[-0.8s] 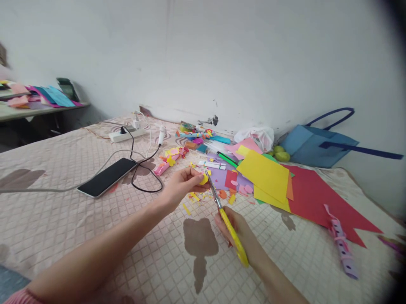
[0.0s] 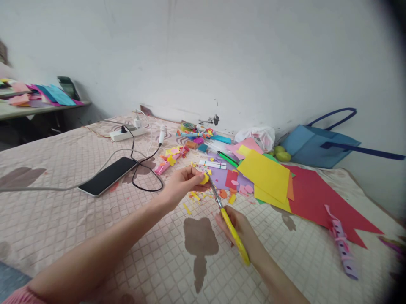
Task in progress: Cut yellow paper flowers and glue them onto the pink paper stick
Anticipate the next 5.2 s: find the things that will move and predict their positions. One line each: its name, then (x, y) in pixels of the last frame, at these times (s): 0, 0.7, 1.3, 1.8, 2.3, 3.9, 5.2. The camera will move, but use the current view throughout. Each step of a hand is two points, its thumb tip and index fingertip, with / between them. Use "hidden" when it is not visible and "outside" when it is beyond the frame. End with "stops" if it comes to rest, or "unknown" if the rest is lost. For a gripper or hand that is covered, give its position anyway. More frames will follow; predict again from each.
yellow and red handled scissors: (224, 213) (224, 213) (235, 205) (243, 202) (223, 213) (222, 212) (244, 202)
small yellow paper piece: (205, 178) (205, 179) (216, 198) (219, 201) (206, 179) (205, 179) (220, 212)
left hand: (207, 176)/(202, 180) (208, 176)/(202, 180) (218, 194)/(213, 199) (221, 200)/(215, 204) (208, 179)/(204, 183) (207, 179)/(203, 183) (217, 207)/(226, 211)
right hand: (212, 218)/(223, 225) (212, 219)/(223, 225) (217, 211)/(226, 213) (228, 202)/(228, 211) (213, 215)/(221, 224) (212, 218)/(221, 224) (226, 208)/(230, 210)

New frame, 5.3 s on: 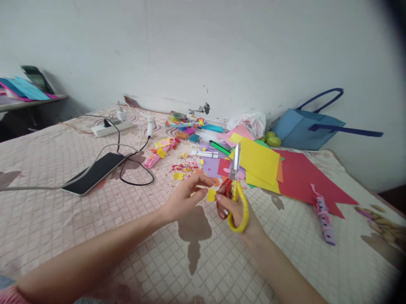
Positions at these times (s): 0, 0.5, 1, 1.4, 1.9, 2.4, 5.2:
yellow and red handled scissors: (235, 187) (222, 194) (219, 195) (219, 195) (228, 190) (231, 188) (216, 199)
small yellow paper piece: (211, 195) (204, 183) (201, 178) (201, 179) (209, 201) (209, 199) (195, 168)
left hand: (209, 191)/(215, 190) (207, 180)/(200, 184) (203, 175)/(197, 178) (205, 178)/(197, 181) (214, 201)/(209, 201) (215, 204)/(207, 205) (197, 169)/(193, 174)
right hand: (216, 194)/(222, 195) (213, 194)/(216, 206) (209, 197)/(215, 208) (207, 199)/(215, 206) (211, 198)/(219, 198) (213, 197)/(220, 196) (204, 204)/(213, 210)

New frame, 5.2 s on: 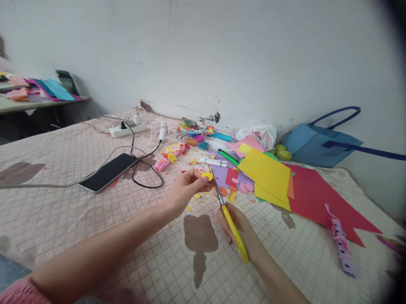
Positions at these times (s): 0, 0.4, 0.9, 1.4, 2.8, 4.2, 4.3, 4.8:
yellow and red handled scissors: (225, 209) (225, 210) (226, 209) hidden hidden (237, 205) (235, 208) (233, 215)
small yellow paper piece: (207, 177) (207, 176) (207, 176) (207, 175) (210, 179) (213, 187) (211, 184) (208, 180)
left hand: (210, 178)/(204, 181) (210, 178)/(204, 182) (209, 178)/(204, 181) (209, 177)/(204, 181) (211, 180)/(206, 183) (215, 189)/(208, 190) (212, 185)/(205, 186) (210, 181)/(203, 182)

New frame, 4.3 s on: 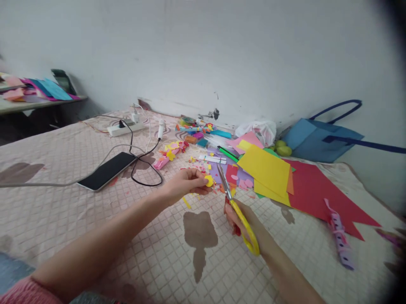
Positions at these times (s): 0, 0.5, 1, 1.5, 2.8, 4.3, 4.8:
yellow and red handled scissors: (233, 204) (232, 211) (232, 212) (231, 213) (231, 214) (229, 204) (228, 200)
small yellow paper piece: (209, 181) (206, 177) (208, 179) (206, 180) (204, 180) (203, 171) (201, 168)
left hand: (211, 181)/(204, 183) (208, 177)/(202, 179) (210, 180)/(203, 181) (209, 180)/(203, 181) (207, 181)/(199, 181) (205, 172)/(198, 171) (204, 169)/(196, 169)
right hand: (223, 207)/(229, 216) (224, 218)/(231, 222) (224, 219)/(233, 224) (224, 217)/(233, 224) (222, 218)/(233, 225) (220, 211)/(229, 215) (218, 208)/(227, 211)

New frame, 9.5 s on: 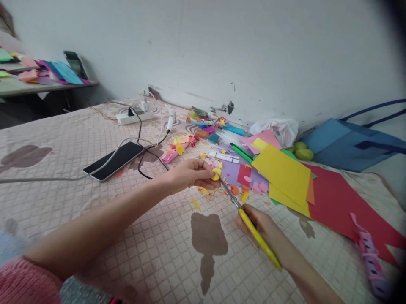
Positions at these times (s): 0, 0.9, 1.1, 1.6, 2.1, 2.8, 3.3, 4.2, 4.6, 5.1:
left hand: (218, 175)/(212, 175) (218, 176)/(212, 176) (218, 176)/(212, 175) (218, 176)/(211, 177) (218, 177)/(211, 177) (219, 176)/(213, 177) (222, 179)/(213, 182) (222, 179)/(216, 183) (222, 179)/(215, 182) (220, 177)/(214, 180)

